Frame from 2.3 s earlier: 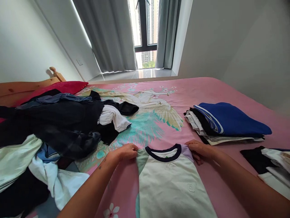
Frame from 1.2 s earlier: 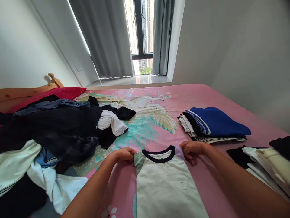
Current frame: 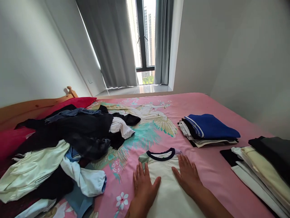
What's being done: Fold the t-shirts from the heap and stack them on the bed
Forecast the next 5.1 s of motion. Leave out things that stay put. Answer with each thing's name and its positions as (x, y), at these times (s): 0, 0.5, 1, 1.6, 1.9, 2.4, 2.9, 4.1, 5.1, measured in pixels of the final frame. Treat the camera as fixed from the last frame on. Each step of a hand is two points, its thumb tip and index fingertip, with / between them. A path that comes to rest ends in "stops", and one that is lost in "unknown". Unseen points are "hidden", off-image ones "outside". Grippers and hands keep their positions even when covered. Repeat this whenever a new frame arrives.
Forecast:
white t-shirt with navy collar: (167, 185) (166, 184) (166, 183) (165, 183) (165, 183) (167, 189) (168, 190) (170, 202) outside
left hand: (156, 177)/(146, 164) (140, 154)/(139, 163) (142, 153)/(140, 157) (153, 168)/(145, 157) (153, 164)/(145, 154) (158, 184)/(153, 166) outside/(154, 207) outside outside
right hand: (174, 168)/(178, 157) (183, 156)/(182, 155) (182, 156)/(180, 152) (175, 161)/(178, 152) (175, 161)/(178, 152) (180, 175)/(182, 161) outside/(191, 207) outside outside

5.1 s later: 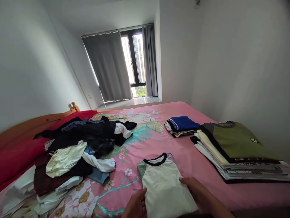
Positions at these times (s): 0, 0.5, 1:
white t-shirt with navy collar: (164, 187) (165, 179) (226, 149)
left hand: (146, 188)/(149, 190) (152, 176)/(153, 174) unknown
right hand: (180, 179)/(178, 184) (178, 169)/(173, 166) (246, 143)/(228, 131)

